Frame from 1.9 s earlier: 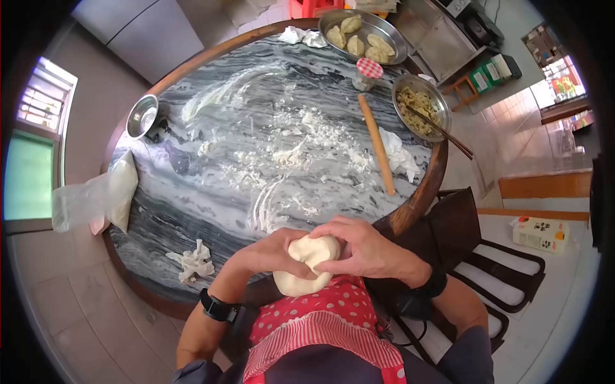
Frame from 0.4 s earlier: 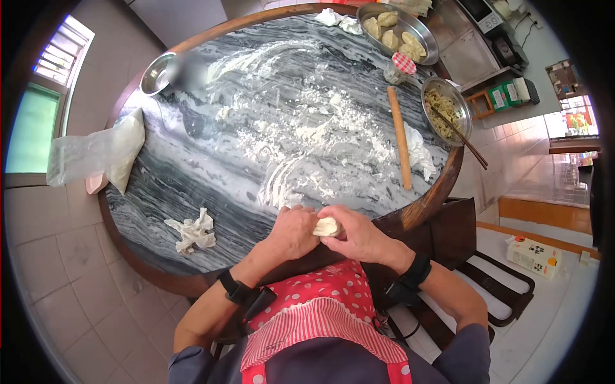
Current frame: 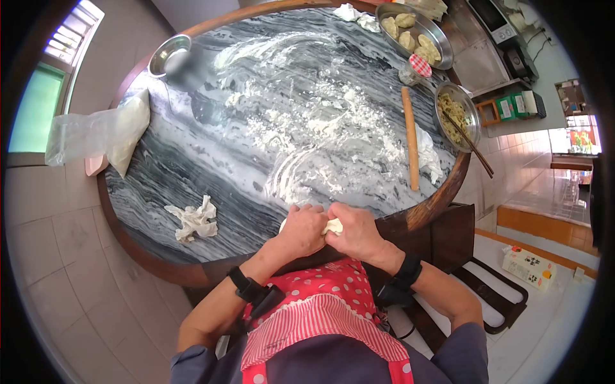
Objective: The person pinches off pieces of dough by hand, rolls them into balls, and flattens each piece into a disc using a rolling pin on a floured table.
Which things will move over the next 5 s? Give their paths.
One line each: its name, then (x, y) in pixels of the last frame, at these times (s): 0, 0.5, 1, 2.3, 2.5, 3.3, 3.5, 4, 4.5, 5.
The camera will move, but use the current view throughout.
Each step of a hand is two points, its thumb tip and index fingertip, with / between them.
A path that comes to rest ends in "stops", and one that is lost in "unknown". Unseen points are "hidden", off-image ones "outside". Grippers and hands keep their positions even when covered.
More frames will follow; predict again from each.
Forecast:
large dough lump: (306, 228) (296, 232) (301, 233) (312, 238) (314, 238) (314, 237) (319, 237) (305, 230) (335, 227) (346, 222)
small dough ball: hidden (345, 237) (395, 224) (269, 169) (274, 161) (282, 143) (239, 155) (241, 179) stops
left hand: (326, 235)/(324, 224) (330, 235)/(328, 229) (332, 235)/(332, 231) (318, 250)/(310, 216) (319, 254)/(311, 217) (319, 256)/(309, 218) (319, 255)/(312, 218) (310, 240)/(301, 213) (347, 247)/(343, 209) (345, 240)/(338, 215)
right hand: (329, 231)/(334, 219) (340, 229)/(342, 231) (366, 247)/(359, 231) (256, 176)/(259, 164) (268, 169)/(266, 158) (283, 152)/(273, 134) (249, 165)/(231, 151) (331, 234)/(320, 194) (335, 216)/(344, 207) (354, 202)/(355, 201)

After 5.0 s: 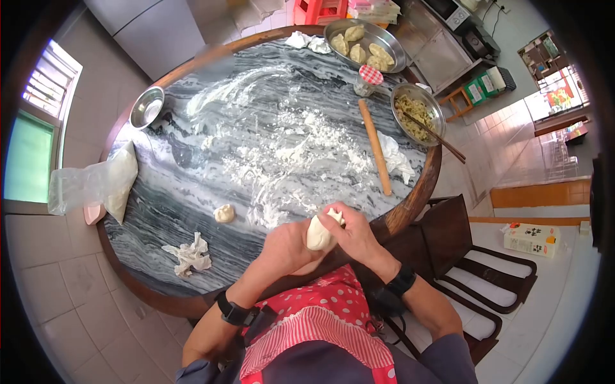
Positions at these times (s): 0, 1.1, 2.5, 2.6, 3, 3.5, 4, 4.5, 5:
large dough lump: (319, 236) (311, 246) (302, 240) (300, 242) (292, 242) (299, 237) (293, 238) (282, 239) (288, 245)
small dough ball: hidden hidden hidden hidden hidden hidden hidden (327, 235) (376, 184)
left hand: (322, 252)/(312, 231) (311, 263)/(310, 232) (313, 248)/(314, 237) (312, 247)/(315, 236) (316, 246)/(316, 236) (315, 243)/(316, 236) (314, 247)/(313, 239) (318, 245)/(315, 236) (320, 245)/(321, 237)
right hand: (321, 217)/(325, 216) (336, 258)/(328, 214) (325, 256)/(323, 228) (325, 254)/(324, 234) (317, 240)/(321, 232) (335, 241)/(333, 216) (321, 249)/(316, 237) (320, 236)/(320, 234) (382, 182)/(369, 169)

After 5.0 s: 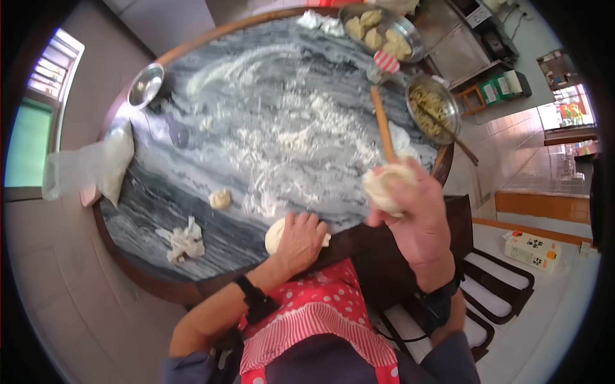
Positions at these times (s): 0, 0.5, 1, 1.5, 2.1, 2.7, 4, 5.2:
large dough lump: (284, 237) (289, 245) (289, 245) (296, 235) (300, 249) (307, 227) (341, 262) (320, 280)
small dough ball: (388, 187) (307, 195) (238, 183) (196, 176) stops
left hand: (318, 239)/(321, 231) (297, 177)/(316, 174) (181, 168)/(192, 179) (196, 170)/(192, 167) (299, 264)/(299, 235) (305, 245)/(294, 224) (330, 255)/(328, 232) (331, 263)/(336, 254)
right hand: (394, 185)/(381, 167) (323, 216)/(316, 198) (343, 230)/(339, 223) (319, 252)/(323, 224) (313, 263)/(306, 256) (324, 237)/(323, 212) (316, 264)/(312, 232) (349, 269)/(344, 214)

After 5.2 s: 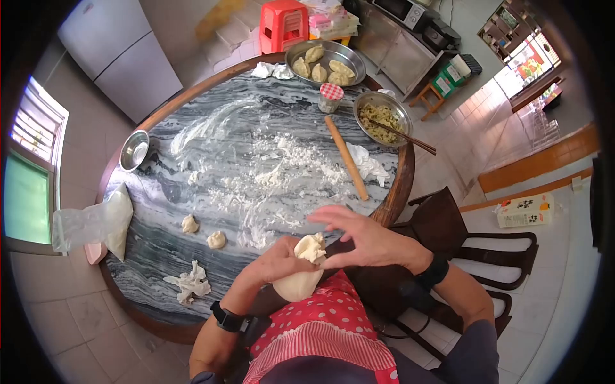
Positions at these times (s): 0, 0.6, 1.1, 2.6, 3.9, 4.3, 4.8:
large dough lump: (301, 271) (307, 272) (304, 269) (287, 271) (293, 264) stops
small dough ball: hidden hidden hidden (358, 195) (287, 235) (288, 231) (292, 223)
left hand: (316, 267)/(320, 260) (322, 269)/(321, 259) (312, 261)/(312, 255) (305, 272)/(303, 261) (278, 208)/(296, 210) (233, 186)/(250, 172) (258, 195)/(284, 170)
right hand: (327, 263)/(311, 220) (318, 260)/(318, 246) (324, 249)/(314, 236) (356, 184)/(353, 188) (301, 219)/(297, 211) (246, 208)/(245, 177) (273, 167)/(294, 123)

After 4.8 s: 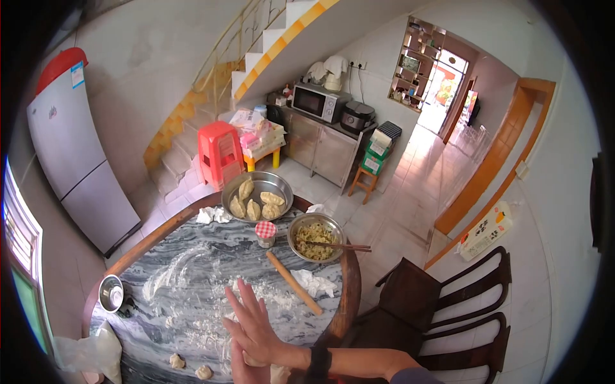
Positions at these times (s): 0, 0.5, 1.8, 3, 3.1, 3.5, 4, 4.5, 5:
small dough ball: (177, 361) (177, 361) (177, 361) (244, 367) (243, 367) (236, 366) (228, 366) (180, 363) (180, 363)
small dough ball: (254, 358) (230, 352) outside stops
left hand: (221, 348)/(236, 323) (234, 350)/(233, 339) outside (224, 356)/(243, 342) (192, 352)/(220, 333) (202, 352)/(227, 333) (216, 358)/(239, 352) (178, 359)/(170, 356) (235, 382)/(215, 362)
right hand: (226, 324)/(233, 288) (241, 328)/(240, 309) (264, 360)/(263, 357) (215, 350)/(204, 332) (206, 374)/(191, 349) outside/(195, 371) (201, 346)/(191, 323) (286, 379)/(268, 363) (280, 379)/(270, 373)

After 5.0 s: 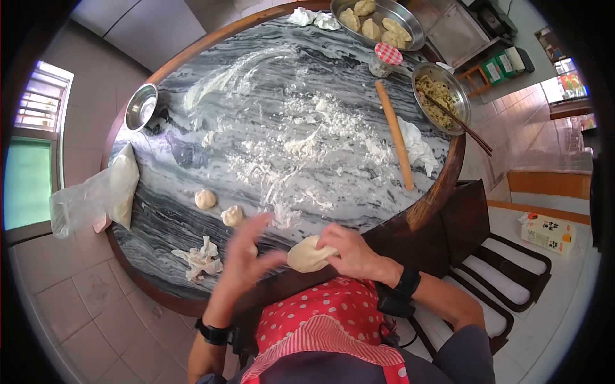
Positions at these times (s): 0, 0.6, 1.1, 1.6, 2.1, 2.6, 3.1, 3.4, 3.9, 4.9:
large dough lump: (310, 254) (336, 240) (331, 233) (319, 235) (315, 223) (324, 216) (370, 202) (350, 210) (354, 235) (320, 256)
left hand: (272, 248)/(255, 212) (343, 256)/(331, 221) (335, 245)/(323, 227) (289, 186)/(322, 187) (279, 184)/(318, 168) (291, 200)/(335, 180) (323, 204)/(357, 179) (316, 214)/(336, 181) (351, 227)/(349, 199) (305, 260)/(299, 248)
right hand: (330, 258)/(321, 246) (354, 249)/(353, 227) (358, 237)/(353, 218) (326, 240)/(316, 196) (317, 235)/(334, 192) (338, 213)/(358, 171) (384, 183)/(388, 152) (329, 224)/(347, 182) (408, 193)/(369, 179) (336, 265)/(329, 230)

